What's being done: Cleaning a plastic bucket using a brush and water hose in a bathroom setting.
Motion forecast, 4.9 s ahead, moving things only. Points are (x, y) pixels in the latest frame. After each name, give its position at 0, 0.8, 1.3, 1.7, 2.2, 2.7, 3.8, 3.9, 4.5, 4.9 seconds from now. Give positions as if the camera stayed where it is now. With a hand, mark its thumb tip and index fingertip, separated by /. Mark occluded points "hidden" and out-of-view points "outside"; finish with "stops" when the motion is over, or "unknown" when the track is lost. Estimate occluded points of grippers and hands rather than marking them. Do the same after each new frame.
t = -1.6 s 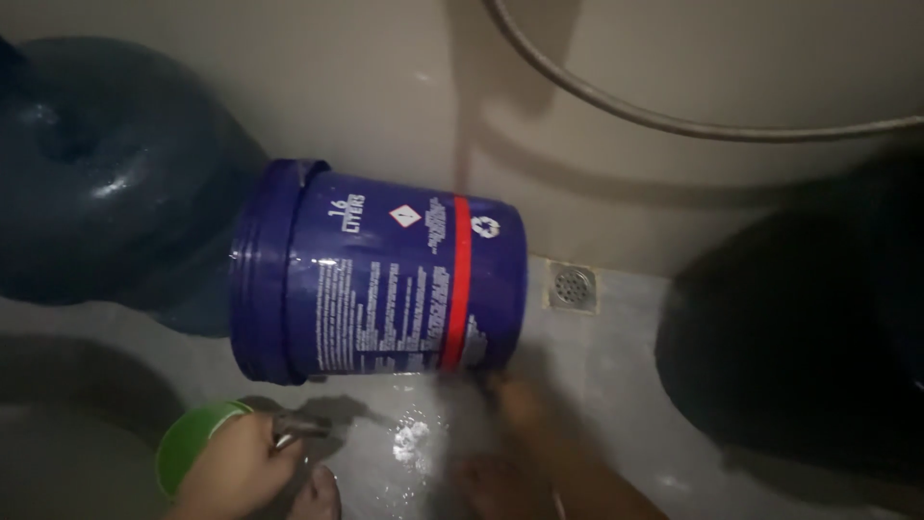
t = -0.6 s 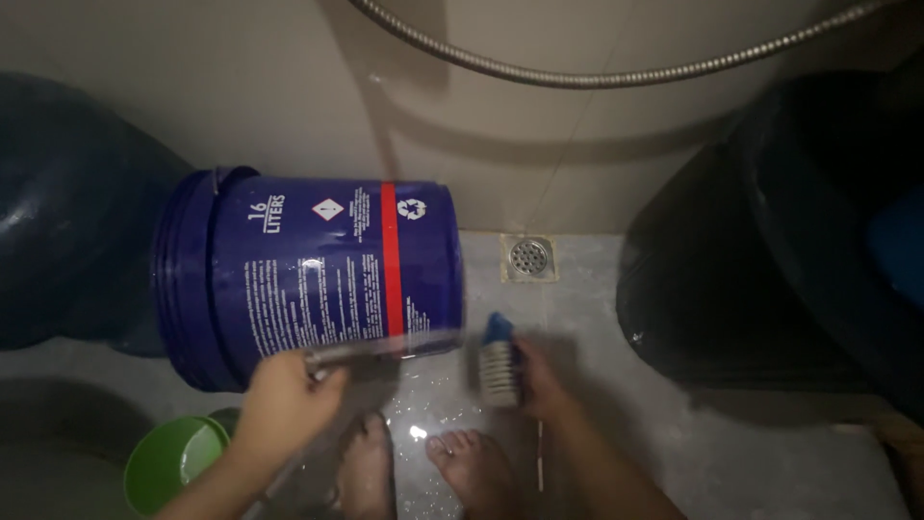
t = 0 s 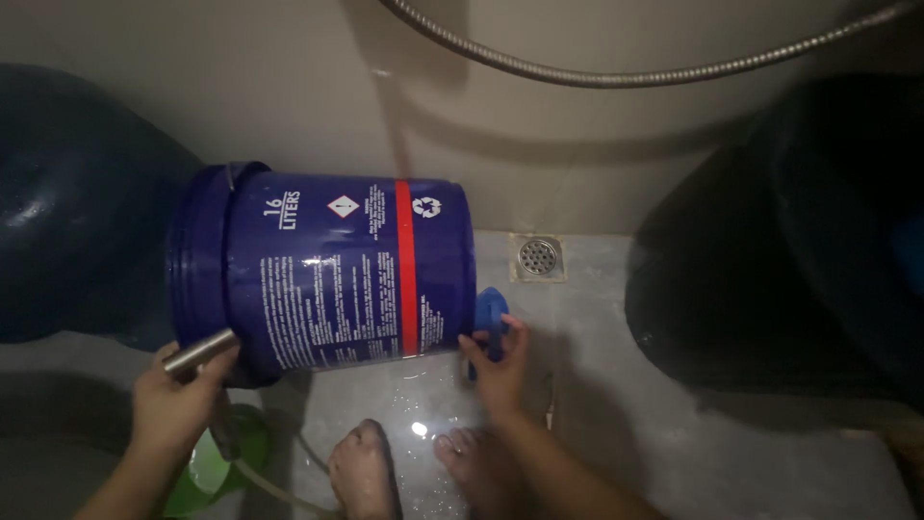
blue plastic bucket: (326, 272) (365, 284) (417, 309) (394, 285) (415, 273) (391, 255) (285, 237) stops
metal hose sprayer: (199, 357) (216, 208) (245, 295) (221, 399) (319, 411) (289, 379) (247, 321) (247, 318) (257, 309) (257, 306)
blue scrub brush: (489, 324) (499, 342) (577, 370) (614, 283) (530, 300) (496, 300) (272, 223) (273, 176) (273, 213) (346, 189)
left hand: (223, 352)/(203, 354) (260, 227)/(235, 235) (302, 308)/(283, 308) (266, 386)/(265, 375) (343, 402)/(337, 397) (306, 365)/(310, 368) (254, 323)/(255, 338) (253, 319)/(252, 336) (269, 303)/(260, 314) (265, 301)/(256, 326)
right hand: (463, 341)/(500, 319) (504, 331)/(512, 342) (601, 350)/(576, 352) (571, 289)/(617, 285) (459, 340)/(534, 306) (434, 340)/(491, 302) (244, 215)/(304, 206) (249, 172)/(306, 167) (269, 222)/(323, 212) (324, 193)/(375, 189)

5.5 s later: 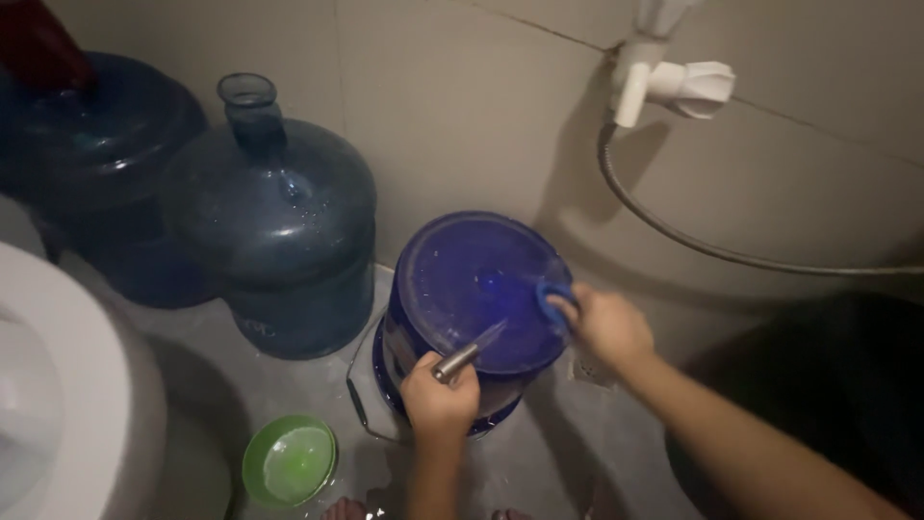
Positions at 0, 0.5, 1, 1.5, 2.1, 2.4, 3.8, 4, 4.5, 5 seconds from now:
metal hose sprayer: (455, 363) (480, 358) (454, 385) (424, 371) (416, 387) (415, 388) (359, 372) (357, 390) (407, 372) (419, 362)
blue scrub brush: (556, 303) (573, 276) (519, 355) (451, 360) (407, 311) (417, 356) (446, 250) (471, 263) (473, 310) (450, 280)
left hand: (462, 365)/(451, 382) (485, 359)/(477, 374) (469, 376)/(461, 392) (395, 373)/(432, 381) (389, 399)/(422, 395) (390, 395)/(421, 394) (349, 355)/(361, 384) (355, 368)/(369, 389) (410, 341)/(408, 372) (425, 344)/(420, 372)
right hand: (543, 303)/(564, 304) (563, 273)/(583, 280) (514, 367)/(539, 356) (445, 369)/(468, 347) (395, 323)/(424, 313) (408, 359)/(436, 348) (434, 241)/(465, 243) (461, 257)/(492, 260) (462, 298)/(491, 295) (446, 279)/(472, 275)

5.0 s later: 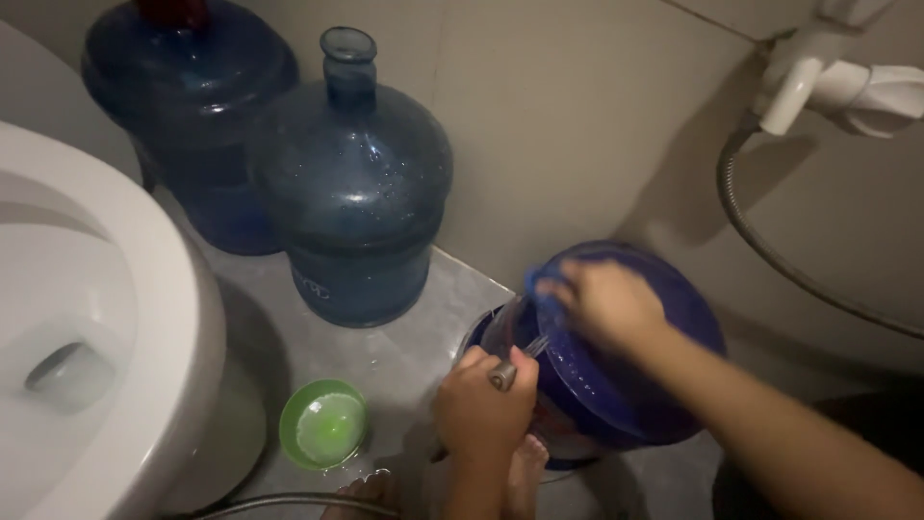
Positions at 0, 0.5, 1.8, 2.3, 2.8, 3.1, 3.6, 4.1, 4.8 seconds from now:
metal hose sprayer: (510, 371) (500, 377) (526, 417) (514, 410) (500, 409) (523, 421) (524, 417) (502, 395) (563, 392)
blue scrub brush: (546, 289) (528, 330) (698, 379) (582, 380) (642, 434) (585, 383) (640, 433) (605, 246) (654, 416)
left hand: (519, 354)/(508, 382) (510, 354)/(501, 380) (545, 398)/(534, 422) (519, 389)/(505, 406) (509, 389)/(497, 415) (529, 399)/(516, 423) (534, 397)/(521, 423) (518, 372)/(509, 396) (576, 370)/(564, 395)
right hand: (544, 287)/(569, 288) (528, 327)/(551, 328) (716, 339)/(673, 361) (573, 373)/(604, 375) (624, 434)/(646, 428) (574, 383)/(601, 374) (623, 436)/(646, 430) (597, 243)/(618, 248) (647, 408)/(668, 415)

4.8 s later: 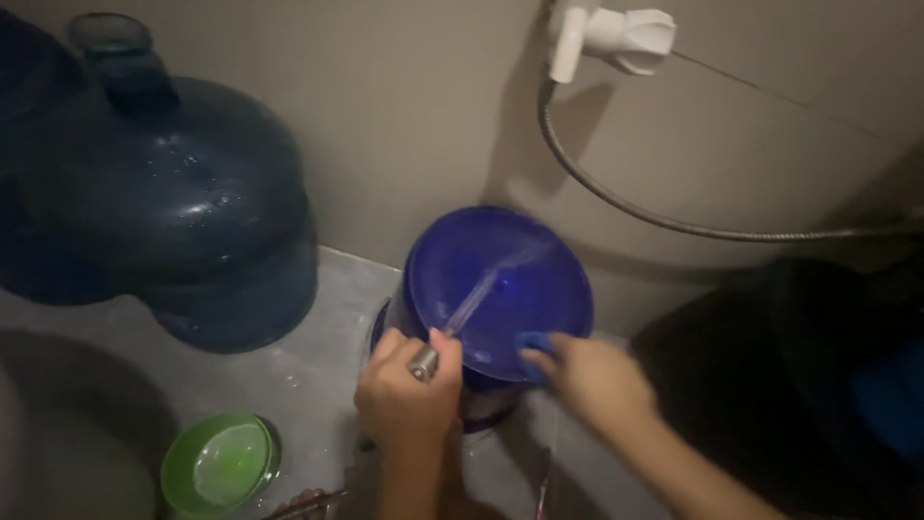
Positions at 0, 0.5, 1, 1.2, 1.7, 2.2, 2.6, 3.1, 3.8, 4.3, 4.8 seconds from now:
metal hose sprayer: (429, 360) (412, 340) (422, 365) (394, 362) (312, 362) (318, 355) (338, 366) (576, 455) (593, 459) (552, 456) (526, 452)
blue scrub brush: (537, 355) (553, 239) (587, 354) (469, 262) (485, 225) (451, 194) (494, 287) (694, 447) (662, 473) outside (620, 513)
pink toothbrush: (544, 484) (544, 484) (544, 484) (544, 484) (544, 484) (544, 484) (544, 484) (544, 484) (544, 484) (544, 484) (566, 469)
left hand: (438, 334)/(432, 362) (425, 317)/(420, 337) (435, 340)/(431, 361) (405, 335)/(404, 355) (325, 327)/(331, 344) (328, 328)/(335, 350) (359, 343)/(362, 356) (602, 433)/(577, 455) (621, 444)/(588, 461) (575, 429)/(555, 450) (548, 415)/(534, 426)
right hand: (527, 350)/(551, 350) (517, 232)/(533, 231) (484, 350)/(508, 353) (423, 265)/(443, 264) (468, 229)/(485, 236) (444, 205)/(467, 205) (473, 293)/(482, 292) (627, 397)/(609, 407) (605, 422)/(580, 430) (572, 504)/(574, 505) (551, 503)/(549, 491)

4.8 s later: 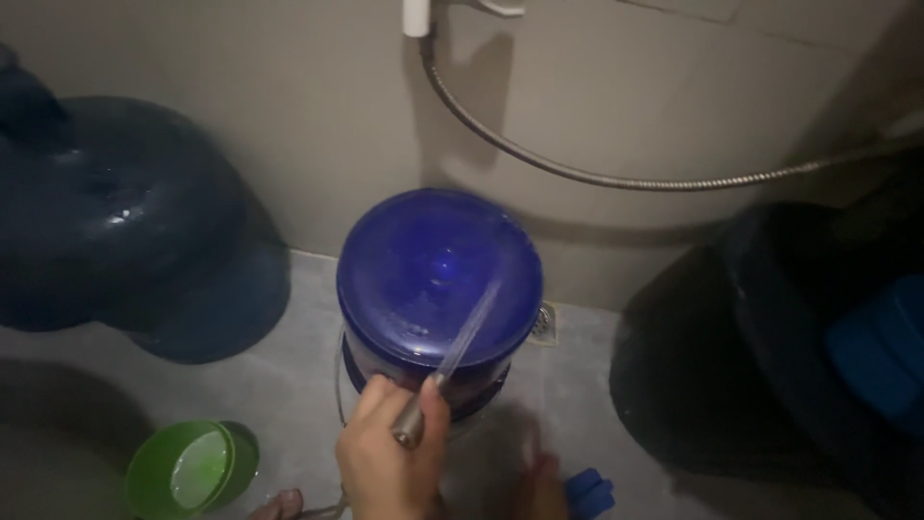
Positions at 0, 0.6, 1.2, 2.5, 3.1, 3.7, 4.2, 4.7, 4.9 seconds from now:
metal hose sprayer: (413, 420) (412, 402) (302, 380) (184, 341) (210, 363) (210, 363) (217, 357) (252, 341) (250, 342)
pink toothbrush: (536, 445) (520, 255) (471, 200) (350, 184) (303, 233) (350, 195) (330, 251) (348, 198) (471, 183)
left hand: (434, 382)/(426, 395) (432, 369)/(416, 405) (318, 347)/(318, 383) (190, 310)/(199, 336) (215, 324)/(221, 351) (223, 329)/(226, 361) (222, 333)/(226, 364) (261, 309)/(263, 336) (263, 311)/(264, 338)
right hand: (542, 482)/(542, 470) (566, 301)/(556, 281) (532, 239)/(513, 212) (369, 234)/(378, 235) (345, 256)/(363, 227) (421, 271)/(418, 220) (447, 307)/(415, 252) (438, 240)/(403, 210) (539, 215)/(539, 215)

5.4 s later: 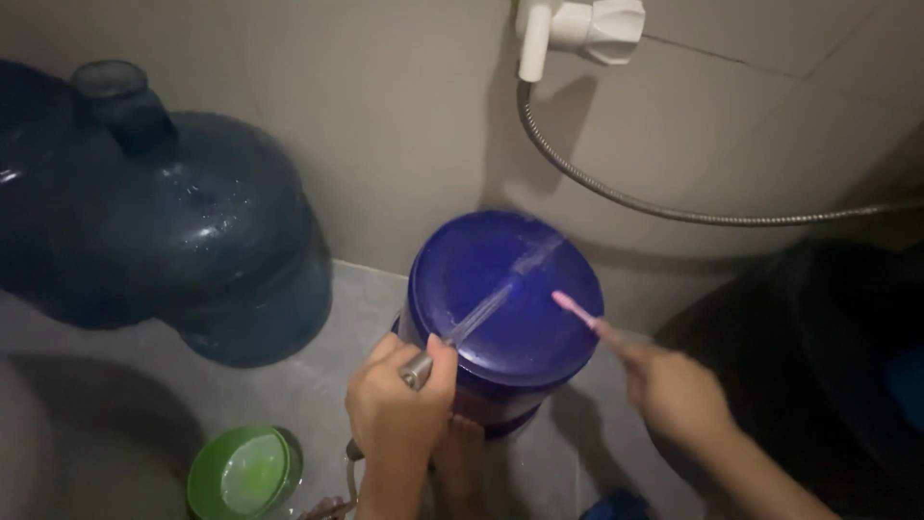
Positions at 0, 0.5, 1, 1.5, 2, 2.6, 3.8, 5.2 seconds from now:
metal hose sprayer: (422, 367) (424, 388) (403, 387) (402, 387) (427, 402) (375, 398) (358, 365) (383, 440)
pink toothbrush: (580, 313) (600, 329) (481, 232) (523, 219) (611, 344) (447, 326) hidden (597, 514)
left hand: (436, 345)/(427, 376) (440, 362)/(431, 393) (416, 358)/(409, 391) (416, 360)/(403, 394) (441, 376)/(431, 405) (387, 369)/(384, 400) (368, 334)/(356, 357) (404, 414)/(387, 433)
right hand: (636, 366)/(611, 321) (649, 391)/(614, 333) (513, 276)/(494, 235) (583, 239)/(549, 226) (686, 368)/(649, 360) (511, 368)/(458, 325) (503, 245)/(503, 240) outside

